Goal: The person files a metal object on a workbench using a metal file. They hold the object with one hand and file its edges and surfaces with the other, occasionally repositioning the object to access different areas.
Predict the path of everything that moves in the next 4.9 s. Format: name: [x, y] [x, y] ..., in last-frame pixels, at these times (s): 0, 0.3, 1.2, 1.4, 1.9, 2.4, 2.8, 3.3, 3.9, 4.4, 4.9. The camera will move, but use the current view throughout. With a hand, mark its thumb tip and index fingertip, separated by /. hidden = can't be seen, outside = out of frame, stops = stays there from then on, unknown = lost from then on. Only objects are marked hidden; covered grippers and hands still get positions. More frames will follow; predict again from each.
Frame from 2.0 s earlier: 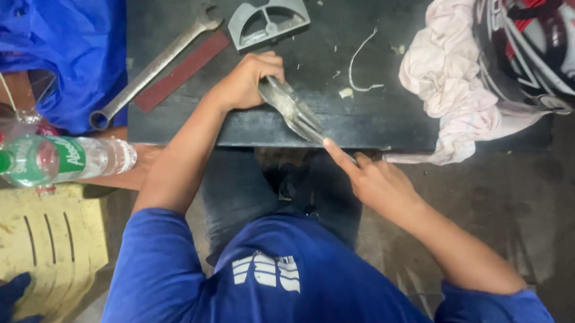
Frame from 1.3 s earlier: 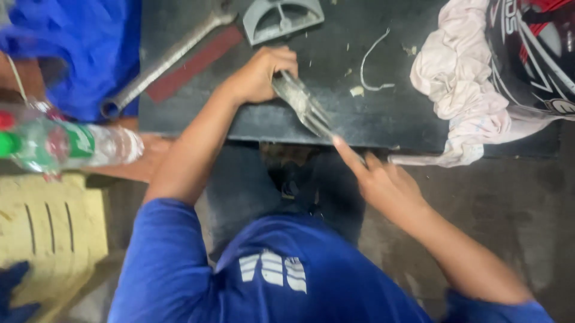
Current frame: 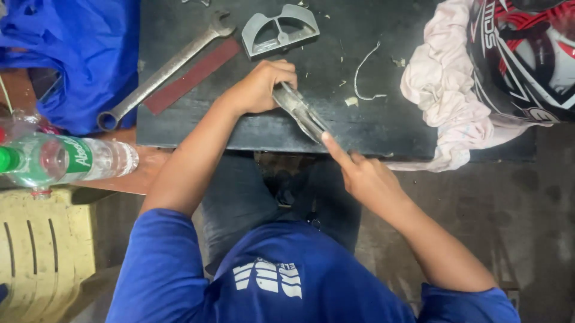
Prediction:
gray semicircular metal casting: [297, 109] [299, 108] [292, 112] [283, 119] stops
flat metal file: [316, 127] [318, 128] [305, 154] [303, 165] [332, 189] [326, 202] [321, 201] [321, 192] [329, 158] [337, 184] [330, 191]
left hand: [297, 100]/[291, 96] [293, 105]/[299, 81] [296, 153]/[278, 133] [291, 159]/[278, 138] [285, 154]/[280, 150] [276, 149]/[275, 145] [276, 148]/[275, 147] [275, 148]/[270, 142] [267, 166]/[265, 169] [268, 160]/[273, 156] [277, 157]/[276, 153]
right hand: [351, 173]/[329, 140] [347, 166]/[329, 133] [333, 179]/[311, 160] [337, 190]/[311, 172] [349, 217]/[340, 197] [344, 228]/[335, 209] [338, 227]/[329, 207] [336, 215]/[329, 197] [340, 185]/[337, 163] [344, 206]/[345, 185] [337, 212]/[336, 191]

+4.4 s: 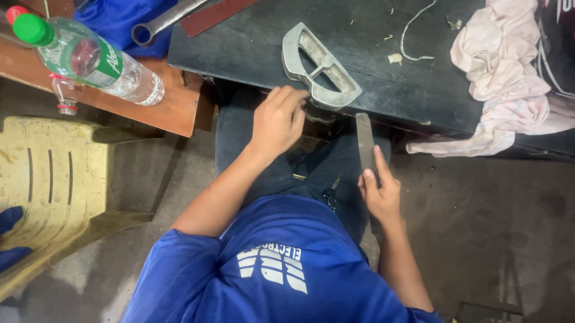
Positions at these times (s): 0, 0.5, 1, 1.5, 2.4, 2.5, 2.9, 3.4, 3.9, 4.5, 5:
flat metal file: [366, 145] [356, 152] [351, 151] [351, 157] [352, 139] [351, 128] [349, 118] [349, 115] [348, 113] [348, 111] [377, 142]
left hand: [301, 102]/[307, 98] [311, 100]/[310, 96] [308, 92]/[306, 91] [309, 92]/[307, 94] [309, 100]/[304, 96] [310, 101]/[305, 97] [312, 105]/[305, 101] [312, 103]/[304, 89] [312, 100]/[308, 97] [310, 115]/[304, 121] [318, 118]/[317, 116]
right hand: [369, 170]/[374, 146] [360, 176]/[364, 152] [355, 175]/[358, 153] [355, 178]/[358, 156] [358, 167]/[362, 145] [360, 157]/[361, 134] [359, 148]/[360, 124] [358, 145]/[359, 120] [354, 146]/[358, 120] [354, 145]/[359, 118] [378, 167]/[385, 143]

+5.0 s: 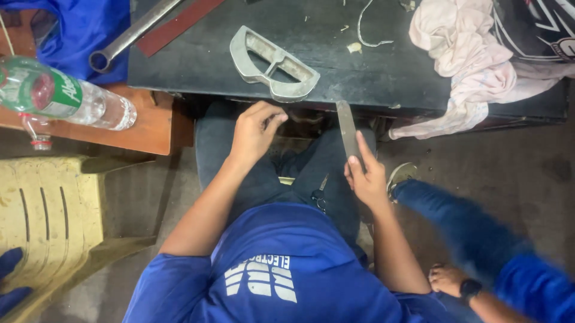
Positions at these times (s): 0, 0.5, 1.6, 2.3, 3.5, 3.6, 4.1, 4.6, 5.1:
gray semicircular metal casting: [273, 66] [273, 66] [273, 66] [273, 66] [309, 59] [310, 68] [313, 53] [305, 88] [299, 81]
flat metal file: [349, 134] [339, 127] [341, 139] [343, 141] [352, 105] [354, 104] [351, 108] [365, 142] [319, 129]
left hand: [285, 118]/[284, 116] [275, 122]/[278, 119] [285, 128]/[282, 124] [288, 120]/[296, 68] [321, 77]/[307, 49] [326, 84]/[312, 54] [323, 75]/[307, 45] [298, 103]/[318, 86] [307, 111]/[301, 97]
right hand: [354, 158]/[356, 133] [351, 154]/[348, 127] [344, 164]/[348, 138] [345, 166]/[353, 140] [354, 140]/[368, 110] [354, 139]/[369, 108] [355, 147]/[363, 117] [383, 166]/[384, 150] [343, 151]/[334, 136]

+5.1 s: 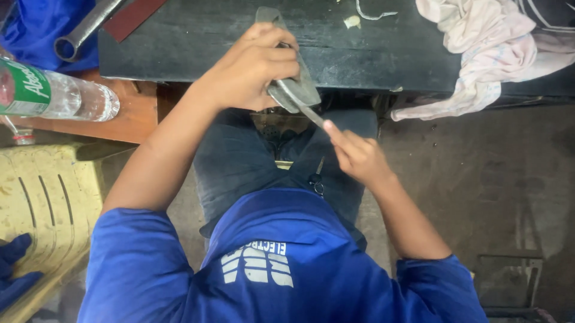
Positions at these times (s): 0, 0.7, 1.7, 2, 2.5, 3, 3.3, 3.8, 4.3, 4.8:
gray semicircular metal casting: [287, 65] [286, 61] [287, 48] [286, 42] [284, 45] [287, 41] [284, 41] [283, 41] [280, 38] [284, 35]
flat metal file: [314, 116] [306, 107] [311, 111] [308, 102] [301, 95] [308, 99] [306, 103] [301, 98] [296, 98] [310, 108]
left hand: [297, 99]/[290, 83] [285, 97]/[279, 78] [280, 87]/[277, 65] [281, 88]/[280, 65] [281, 87]/[280, 65] [276, 76]/[283, 67] [276, 71]/[281, 64] [270, 69]/[278, 63] [276, 79]/[282, 65] [267, 61]/[280, 61]
right hand: [339, 139]/[329, 124] [323, 138]/[319, 119] [318, 141]/[321, 120] [316, 137]/[319, 115] [310, 124]/[310, 103] [322, 136]/[319, 111] [320, 138]/[318, 113] [317, 136]/[313, 109] [314, 138]/[311, 109] [322, 140]/[325, 111]

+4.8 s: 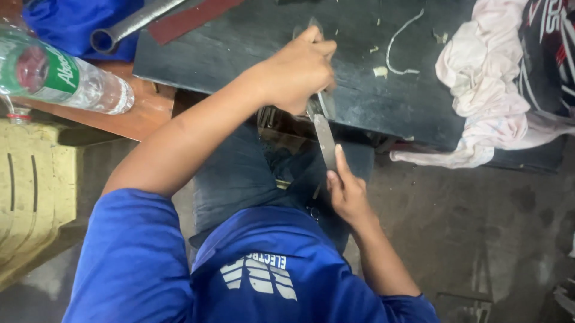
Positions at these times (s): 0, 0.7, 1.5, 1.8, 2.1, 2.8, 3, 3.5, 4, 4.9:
gray semicircular metal casting: [319, 76] [322, 79] [319, 79] [318, 78] [317, 76] [316, 73] [315, 70] [314, 71] [312, 76] [310, 67]
flat metal file: [326, 144] [331, 143] [322, 132] [319, 130] [321, 133] [321, 128] [327, 134] stops
left hand: [299, 96]/[311, 98] [311, 99]/[321, 96] [311, 111]/[316, 100] [306, 99]/[317, 101] [300, 99]/[313, 104] [303, 95]/[312, 99] [309, 100]/[308, 95] [294, 98]/[310, 94] stops
right hand: [332, 175]/[340, 149] [335, 172]/[344, 148] [329, 158]/[332, 136] [327, 162]/[329, 139] [330, 165]/[332, 142] [331, 159]/[331, 136] [338, 166]/[337, 143] [336, 162]/[335, 137] [335, 160]/[333, 137] [333, 165]/[332, 138]

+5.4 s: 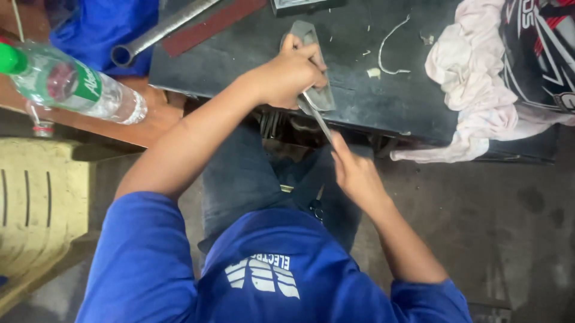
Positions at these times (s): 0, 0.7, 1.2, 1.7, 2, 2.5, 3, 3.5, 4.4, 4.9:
gray semicircular metal casting: [311, 69] [338, 79] [334, 77] [330, 76] [318, 82] [313, 80] [310, 79] [309, 82] [316, 80] [326, 73]
flat metal file: [323, 125] [366, 157] [351, 146] [336, 112] [340, 158] [332, 142] [343, 158] [353, 133] [348, 104] [399, 82]
left hand: [294, 96]/[303, 89] [362, 50]/[356, 47] unknown
right hand: [335, 157]/[334, 133] [366, 182]/[376, 156] [354, 170]/[360, 146] [340, 142]/[345, 112] [346, 181]/[350, 154] [345, 175]/[340, 147] [356, 185]/[353, 158] [373, 157]/[363, 132] [357, 127]/[357, 98] [403, 108]/[411, 77]

